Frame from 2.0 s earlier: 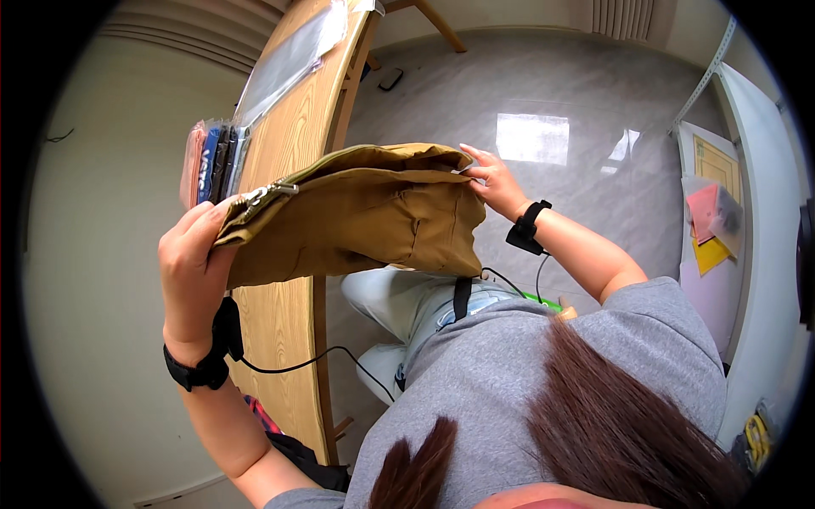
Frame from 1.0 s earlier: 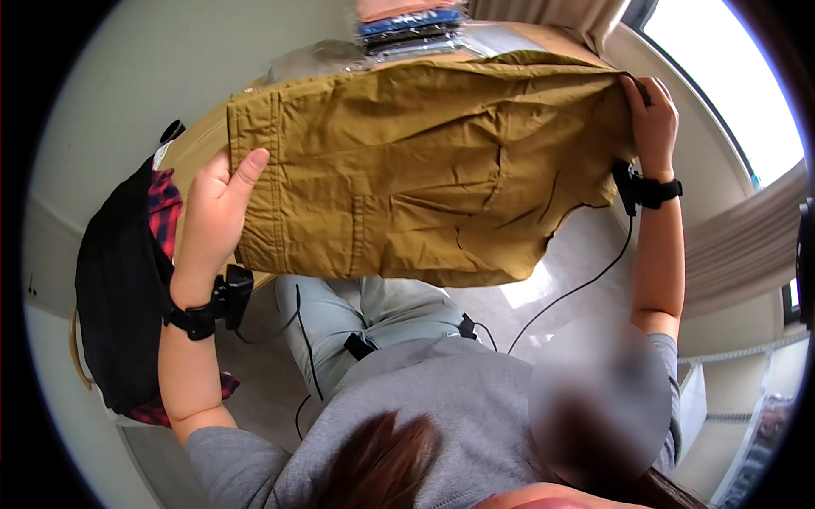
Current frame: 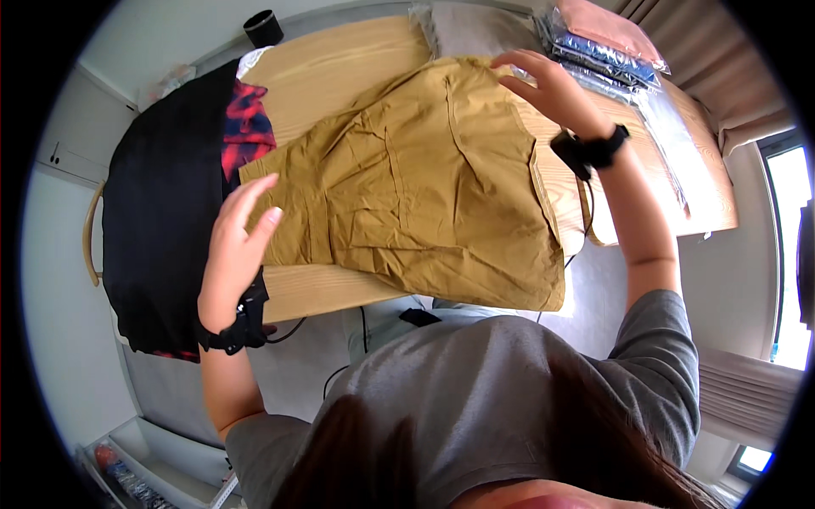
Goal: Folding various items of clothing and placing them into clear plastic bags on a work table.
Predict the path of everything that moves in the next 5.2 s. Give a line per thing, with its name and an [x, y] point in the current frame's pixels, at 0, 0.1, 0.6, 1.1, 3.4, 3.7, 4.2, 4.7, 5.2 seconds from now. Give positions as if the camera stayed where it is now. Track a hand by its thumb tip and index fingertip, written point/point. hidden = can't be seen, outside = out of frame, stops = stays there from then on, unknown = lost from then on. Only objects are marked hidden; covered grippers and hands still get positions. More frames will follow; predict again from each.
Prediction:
khaki garment: [407, 185] [407, 185] [407, 186] [397, 174] [407, 171] [400, 164] [403, 164] [400, 169] [396, 174]
left hand: [279, 212]/[275, 179] [335, 260]/[339, 214] [406, 297]/[427, 256] [378, 277]/[377, 236] [337, 131]/[326, 125] [331, 120]/[329, 111] [344, 112]/[343, 102] [329, 129]/[333, 115] [336, 132]/[340, 129]
right hand: [505, 85]/[500, 70] [540, 141]/[530, 122] [551, 265]/[534, 241] [548, 215]/[542, 211] [484, 70]/[497, 61] [498, 65]/[502, 56] [489, 71]/[489, 62] [502, 76]/[492, 66] [496, 84]/[484, 68]

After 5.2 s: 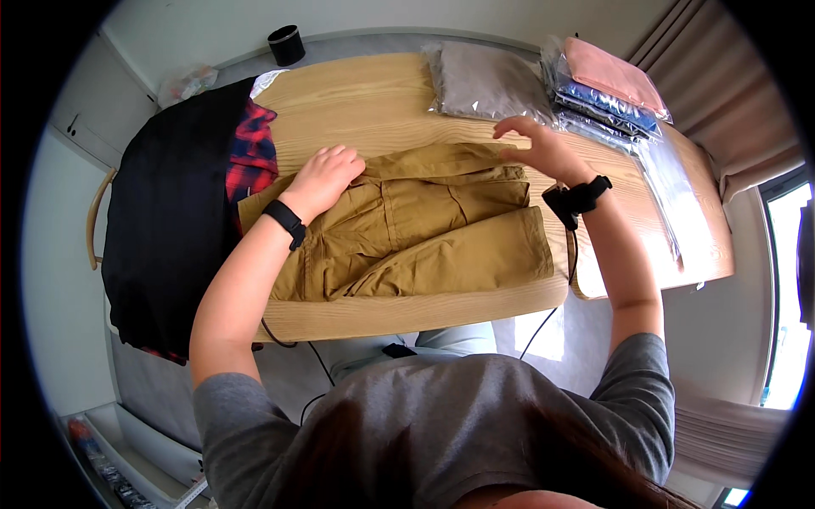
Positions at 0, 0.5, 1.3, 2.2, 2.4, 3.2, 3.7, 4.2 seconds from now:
khaki garment: [401, 225] [401, 226] [402, 231] [393, 232] [389, 233] [379, 236] [371, 234] [379, 230]
left hand: [349, 173]/[353, 171] [347, 167]/[351, 167] [420, 263]/[421, 213] [282, 246]/[251, 227] [280, 257]/[254, 246] [281, 258]/[262, 264] [280, 258]/[260, 265] [275, 259]/[268, 254]
right hand: [508, 153]/[499, 136] [507, 183]/[495, 178] unknown

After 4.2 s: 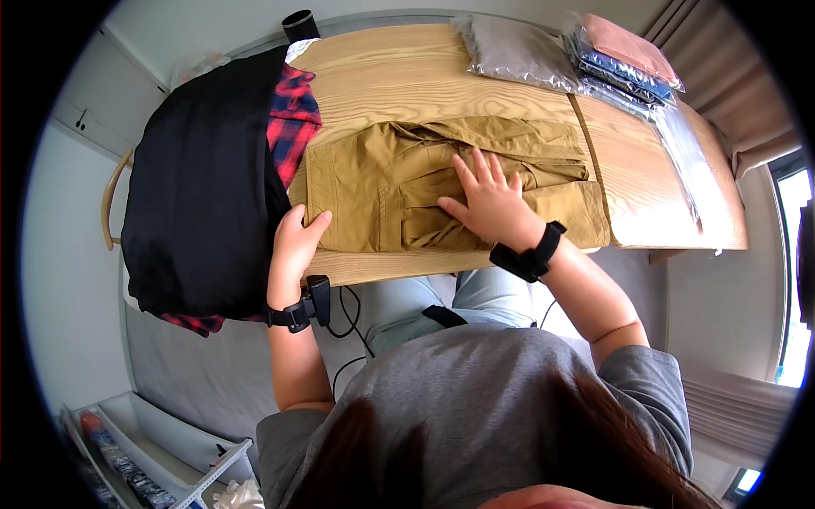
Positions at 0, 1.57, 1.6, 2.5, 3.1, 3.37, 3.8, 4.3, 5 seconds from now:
khaki garment: [439, 185] [492, 194] [492, 194] [506, 215] [508, 183] [506, 182] [510, 158] [522, 175] [522, 175]
left hand: [328, 219]/[316, 215] [436, 167]/[453, 161] [431, 161]/[453, 154] [391, 241]/[432, 201] [461, 158]/[457, 175] [443, 143]/[428, 149] [458, 128]/[458, 116] [438, 189]/[461, 176] [476, 249]/[477, 201]
right hand: [443, 203]/[460, 157] [486, 177]/[486, 177] [484, 180]/[486, 178] [544, 264]/[533, 245] [571, 177]/[547, 182] [575, 178]/[573, 182] [577, 164]/[569, 157] [596, 188]/[593, 170] [663, 173]/[661, 169]

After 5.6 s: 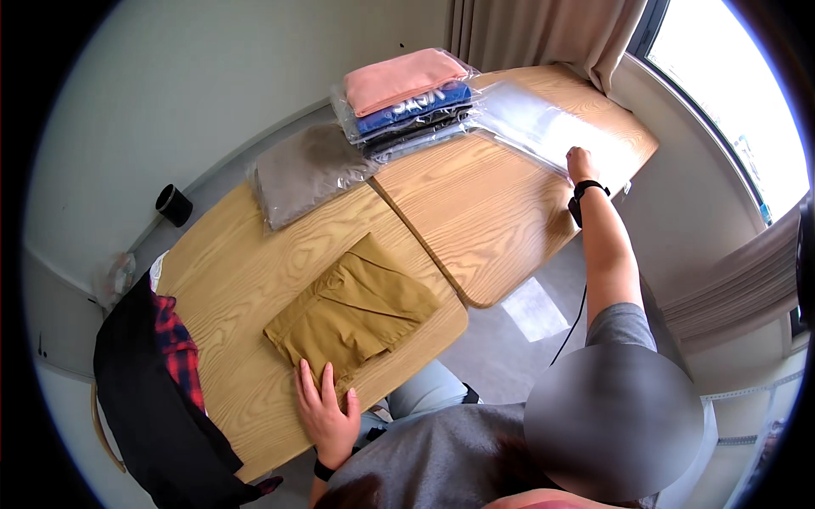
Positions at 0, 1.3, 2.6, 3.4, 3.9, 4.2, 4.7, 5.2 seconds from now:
khaki garment: [353, 309] [353, 309] [348, 300] [515, 258] [375, 382] [366, 406] [348, 343] [320, 349]
clear plastic bag: [548, 131] [296, 344] [274, 352] [263, 332] [254, 344] [252, 351] stops
left hand: [349, 392]/[326, 366] [240, 408]/[241, 373] [247, 408]/[235, 388] [301, 403]/[292, 378] [295, 402]/[280, 376] [285, 406]/[269, 369] [294, 407]/[281, 373] [297, 413]/[276, 380]
right hand: [567, 157]/[567, 158] [286, 418]/[280, 411] [379, 286]/[375, 285] [578, 265]/[550, 244] [408, 345]/[386, 345] [379, 365]/[362, 368] [372, 307]/[353, 312] [344, 342]/[336, 342]

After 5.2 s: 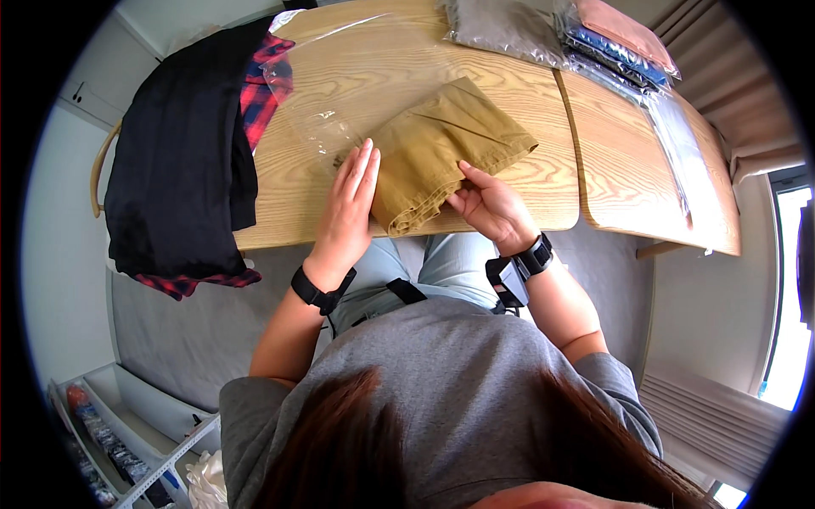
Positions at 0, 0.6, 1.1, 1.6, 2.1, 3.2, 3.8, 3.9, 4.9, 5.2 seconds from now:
khaki garment: [439, 153] [408, 140] [384, 122] [399, 117] [391, 101] [394, 114] [438, 123] [438, 123] [430, 145] [431, 145]
clear plastic bag: [382, 112] [372, 113] [379, 116] [403, 158] [403, 159] [405, 174] [433, 170] [434, 171] [434, 139] [432, 141]
left hand: [360, 202]/[378, 150] [441, 236]/[425, 190] [421, 237]/[413, 196] [407, 268]/[418, 242] [411, 288]/[421, 276] [330, 162]/[323, 176] [326, 203]/[343, 165] [330, 209]/[350, 175] [333, 148]/[339, 181] [334, 150]/[335, 182]
right hand: [464, 163]/[452, 160] [442, 152]/[426, 153] [408, 141]/[396, 144] [415, 137]/[403, 137] [403, 120]/[394, 124] [482, 142]/[491, 152] [540, 199]/[536, 168] [535, 200]/[526, 172] [532, 163]/[523, 188] [529, 161]/[521, 187]

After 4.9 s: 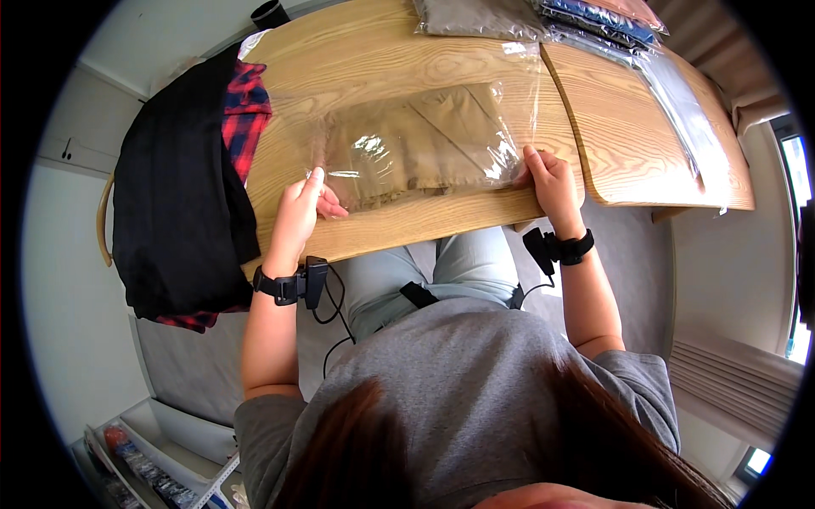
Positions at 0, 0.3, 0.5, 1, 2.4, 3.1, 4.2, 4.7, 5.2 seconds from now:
khaki garment: [418, 146] [419, 145] [412, 145] [403, 143] [403, 143] [403, 143] [406, 141] [403, 153] [371, 135]
clear plastic bag: [420, 140] [419, 142] [414, 144] [404, 143] [405, 140] [405, 140] [401, 136] [400, 143] [371, 135]
left hand: [319, 168]/[332, 199] [322, 169]/[329, 200] [324, 173]/[329, 203] [312, 162]/[299, 151] [407, 188]/[400, 134] [385, 191]/[385, 146] [344, 223]/[345, 178] [295, 190]/[302, 180] [280, 207]/[278, 154]
right hand: [527, 147]/[522, 175] [523, 146]/[519, 173] [533, 147]/[537, 151] [417, 168]/[419, 127] unknown

